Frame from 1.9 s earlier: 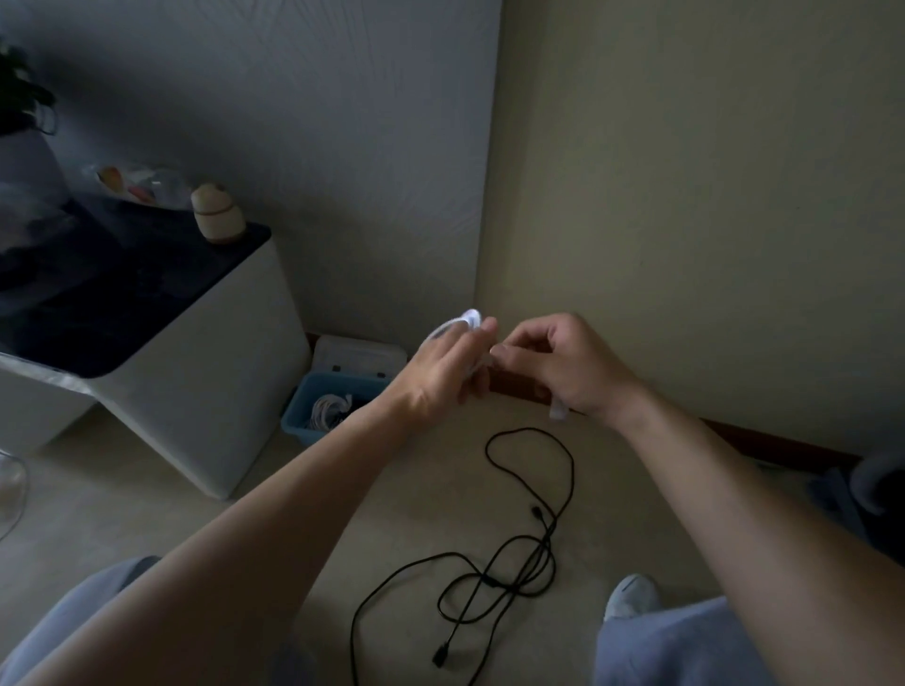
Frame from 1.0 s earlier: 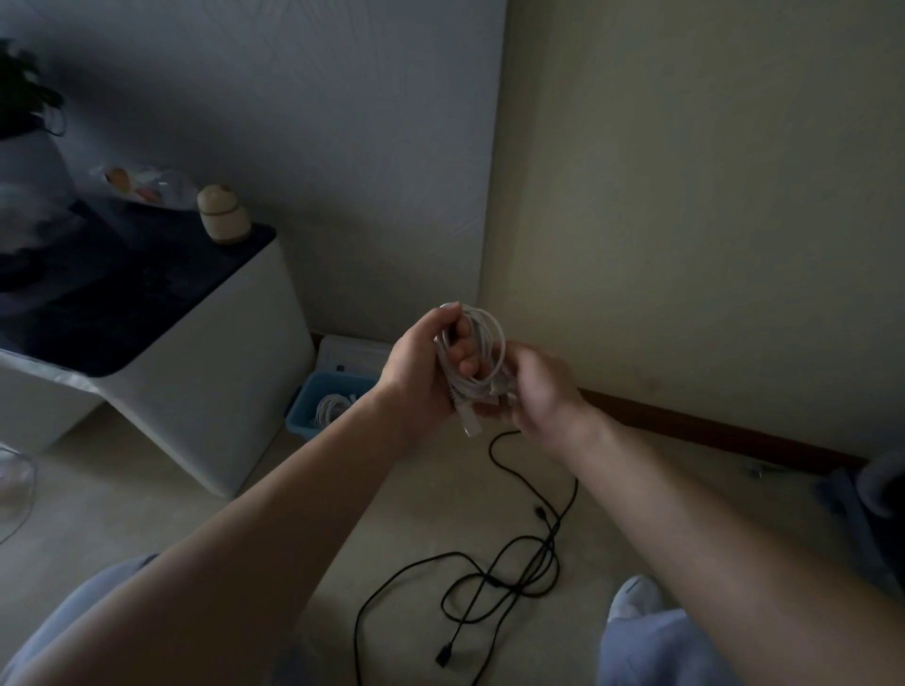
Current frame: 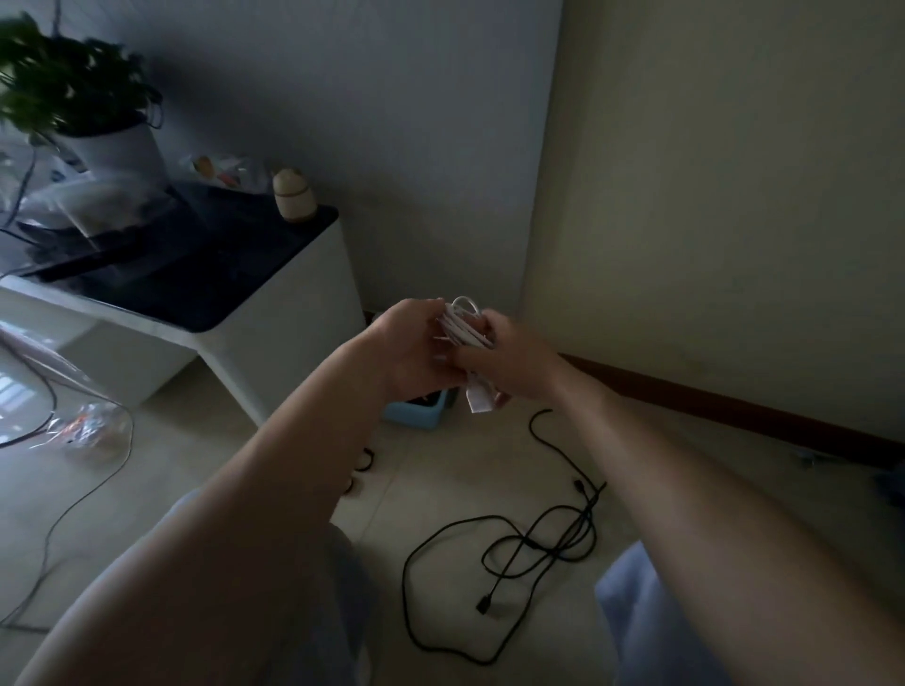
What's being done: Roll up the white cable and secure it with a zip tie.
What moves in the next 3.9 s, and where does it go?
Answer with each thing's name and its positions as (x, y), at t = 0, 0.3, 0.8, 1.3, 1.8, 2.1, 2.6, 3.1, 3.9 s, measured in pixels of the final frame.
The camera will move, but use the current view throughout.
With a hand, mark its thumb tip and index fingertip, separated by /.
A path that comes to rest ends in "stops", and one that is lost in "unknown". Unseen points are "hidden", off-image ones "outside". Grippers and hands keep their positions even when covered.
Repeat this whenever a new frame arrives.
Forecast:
white cable: (467, 337) (459, 354) (465, 377) (458, 466) (422, 473) (426, 480) (463, 482) (526, 365) (556, 298)
black cable tie: (348, 485) (348, 485) (348, 485) (348, 485) (345, 474) (358, 478) (417, 499) (473, 396) (529, 283)
left hand: (442, 307)/(476, 325) (439, 322)/(457, 345) (405, 419)/(410, 436) (399, 499)/(399, 501) (368, 500)/(359, 492) (372, 499)/(367, 498) (416, 488)/(431, 488) (476, 394)/(489, 375) (520, 290)/(522, 267)
right hand: (445, 354)/(457, 338) (436, 367)/(449, 355) (448, 388)/(460, 388) (445, 469)/(456, 470) (412, 474)/(422, 482) (415, 482)/(426, 488) (447, 483)/(462, 487) (511, 373)/(522, 388) (546, 324)/(578, 304)

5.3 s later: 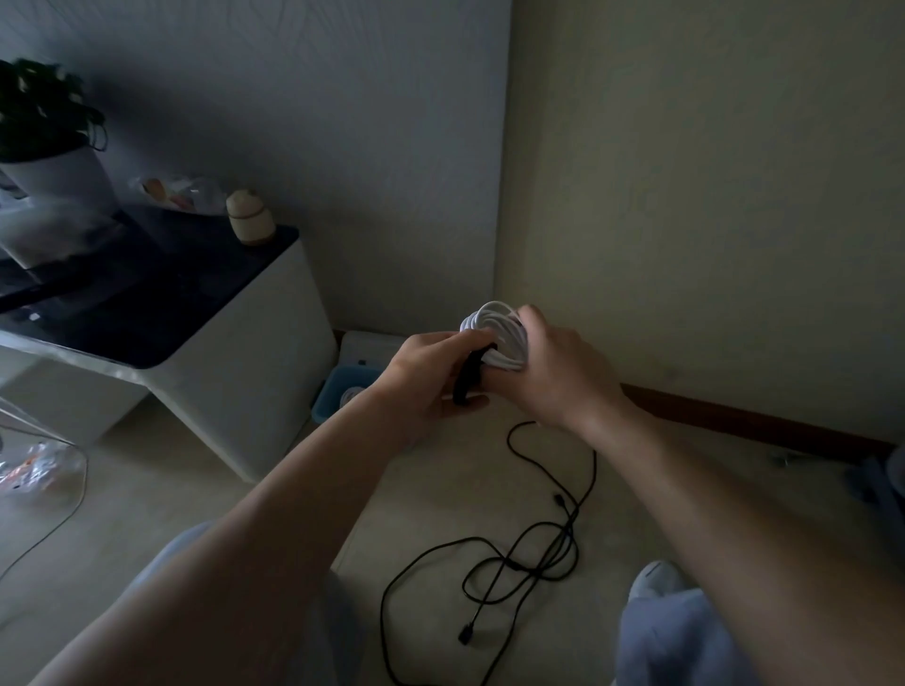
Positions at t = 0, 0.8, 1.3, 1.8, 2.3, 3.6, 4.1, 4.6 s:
white cable: (496, 335) (509, 343) (506, 345) (488, 362) (481, 371) (499, 367) (500, 377) (497, 376)
black cable tie: (471, 371) (497, 324) (491, 314) (475, 333) (466, 325) (547, 325) (542, 329) (537, 330)
left hand: (494, 336)/(497, 351) (493, 353)/(506, 338) (502, 334)/(514, 336) (493, 340)/(502, 344) (488, 338)/(491, 348) (499, 347)/(512, 357) (502, 360)/(505, 367) (497, 362)/(502, 367)
right hand: (470, 367)/(510, 343) (495, 350)/(489, 356) (489, 355)/(478, 354) (465, 362)/(460, 346) (486, 354)/(493, 296) (520, 343)/(523, 341) (525, 353)/(528, 346) (517, 352)/(533, 341)

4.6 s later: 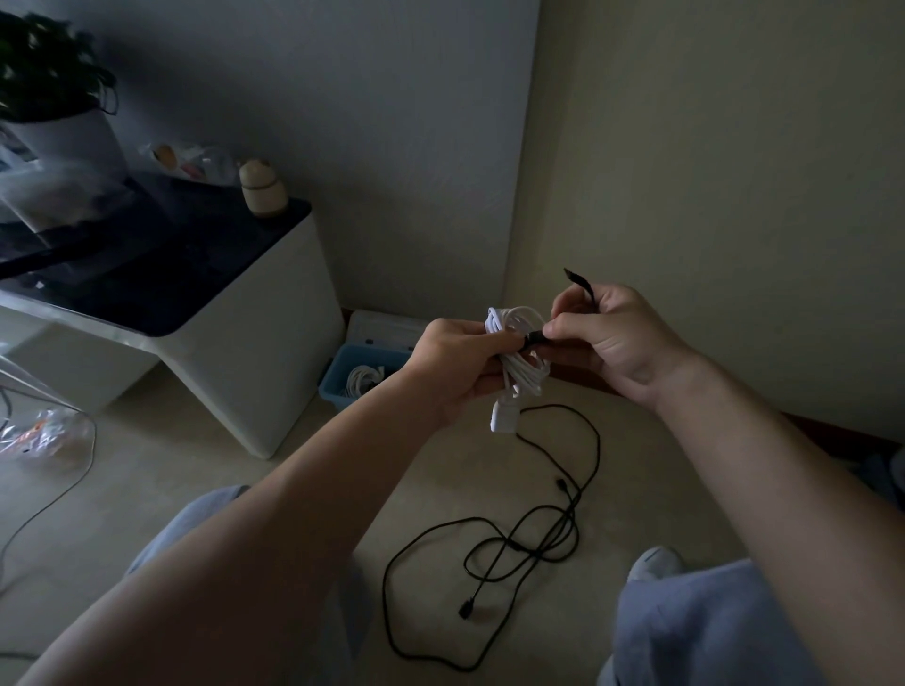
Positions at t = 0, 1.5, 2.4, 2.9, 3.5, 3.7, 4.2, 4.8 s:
white cable: (516, 355) (503, 360) (515, 358) (508, 333) (504, 327) (504, 327) (498, 335) (488, 330)
black cable tie: (563, 308) (534, 330) (476, 314) (470, 304) (461, 309) (478, 313) (495, 326) (499, 323)
left hand: (517, 341)/(522, 346) (505, 349)/(501, 352) (503, 335)/(509, 340) (497, 326)/(505, 327) (478, 313)/(485, 334) (489, 307)/(479, 332) (483, 313)/(497, 322) (490, 320)/(486, 321)
right hand: (539, 332)/(556, 320) (516, 335)/(521, 323) (542, 333)/(519, 308) (508, 332)/(525, 323) (498, 322)/(514, 311) (500, 318)/(517, 307) (503, 329)/(519, 317) (512, 322)/(505, 314)

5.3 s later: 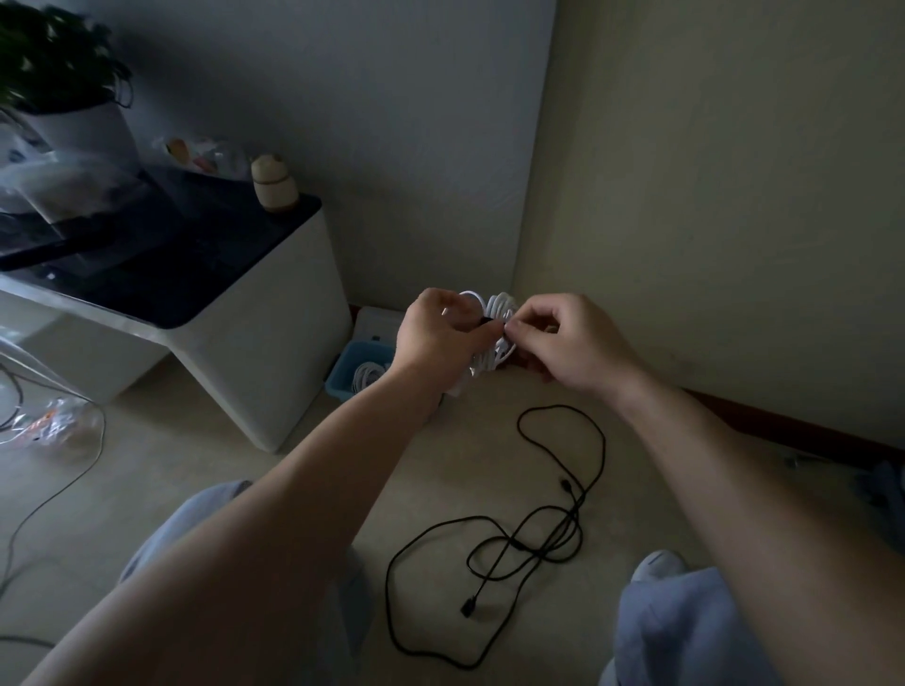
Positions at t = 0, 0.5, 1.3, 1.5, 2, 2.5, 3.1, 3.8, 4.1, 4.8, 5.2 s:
white cable: (491, 330) (500, 321) (435, 320) (418, 324) (394, 323) (397, 352) (384, 360) (407, 378) (413, 379) (412, 379) (407, 373)
black cable tie: (489, 322) (484, 308) (433, 299) (419, 300) (392, 309) (405, 338) (394, 350) (416, 368) (421, 373) (417, 370) hidden
left hand: (499, 325)/(475, 316) (500, 328)/(498, 322) (421, 301)/(427, 294) (413, 303)/(408, 299) (381, 297)/(374, 301) (389, 345)/(395, 352) (380, 357)/(385, 361) (400, 375)/(395, 386) (406, 366)/(395, 372) (406, 369)/(391, 356) (397, 370)/(394, 385)
right hand: (506, 322)/(508, 341) (527, 308)/(509, 332) (435, 306)/(438, 295) (417, 306)/(424, 300) (400, 308)/(400, 306) (407, 340)/(401, 344) (398, 343)/(388, 344) (415, 363)/(424, 372) (421, 375)/(429, 378) (424, 368)/(426, 373) (407, 383)/(402, 388)

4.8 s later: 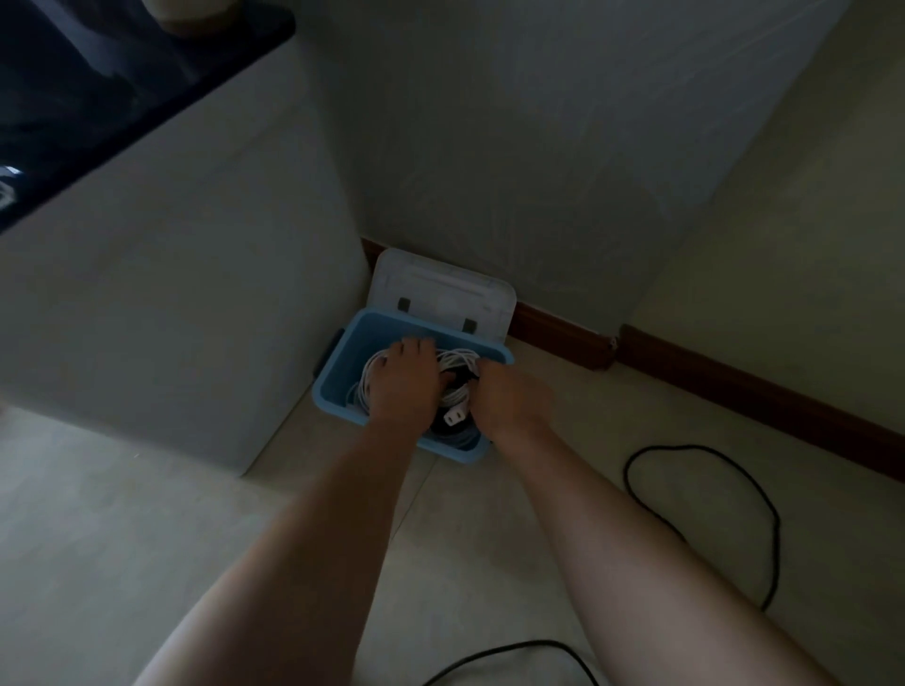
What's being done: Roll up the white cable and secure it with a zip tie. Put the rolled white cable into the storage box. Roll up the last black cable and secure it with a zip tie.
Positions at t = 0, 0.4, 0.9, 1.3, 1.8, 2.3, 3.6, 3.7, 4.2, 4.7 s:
long black cable: (735, 523) (735, 523) (735, 523) (735, 523) (735, 523) outside hidden hidden hidden hidden
left hand: (449, 371)/(424, 342) (433, 377)/(426, 399) (437, 386)/(437, 377) (536, 442)/(526, 442) (643, 652)/(639, 626) (664, 612)/(672, 563) unknown
right hand: (480, 376)/(482, 382) (450, 408)/(439, 411) (452, 404)/(455, 408) (618, 488)/(612, 473) (748, 642)/(749, 641) (706, 618)/(700, 630) unknown

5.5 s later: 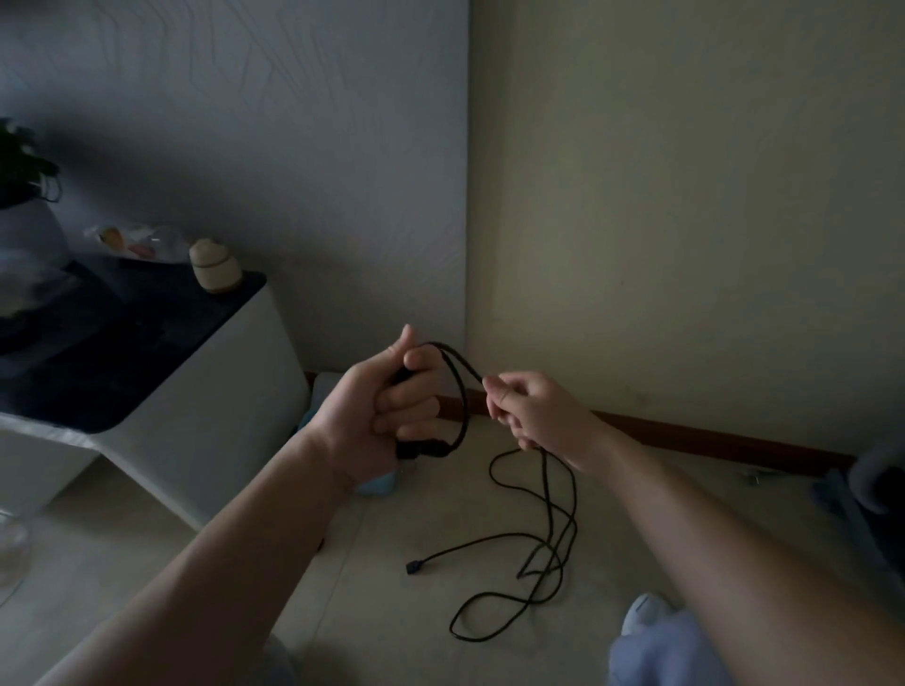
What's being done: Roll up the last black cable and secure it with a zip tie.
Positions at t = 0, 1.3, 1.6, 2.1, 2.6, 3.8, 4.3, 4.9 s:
long black cable: (516, 474) (480, 441) (477, 444) (439, 395) (389, 389) (428, 379) (382, 369) (426, 392)
left hand: (419, 329)/(418, 364) (459, 355)/(493, 434) (453, 363)/(448, 407) (360, 300)/(369, 319) (333, 301)/(352, 298) (377, 305)/(392, 325) (320, 287)/(344, 289) (430, 350)/(436, 363)
right hand: (481, 374)/(496, 414) (462, 381)/(501, 375) (469, 366)/(496, 386) (465, 425)/(476, 440) (443, 421)/(446, 440) (478, 406)/(493, 449) (488, 462)/(499, 497) (469, 390)/(480, 418)

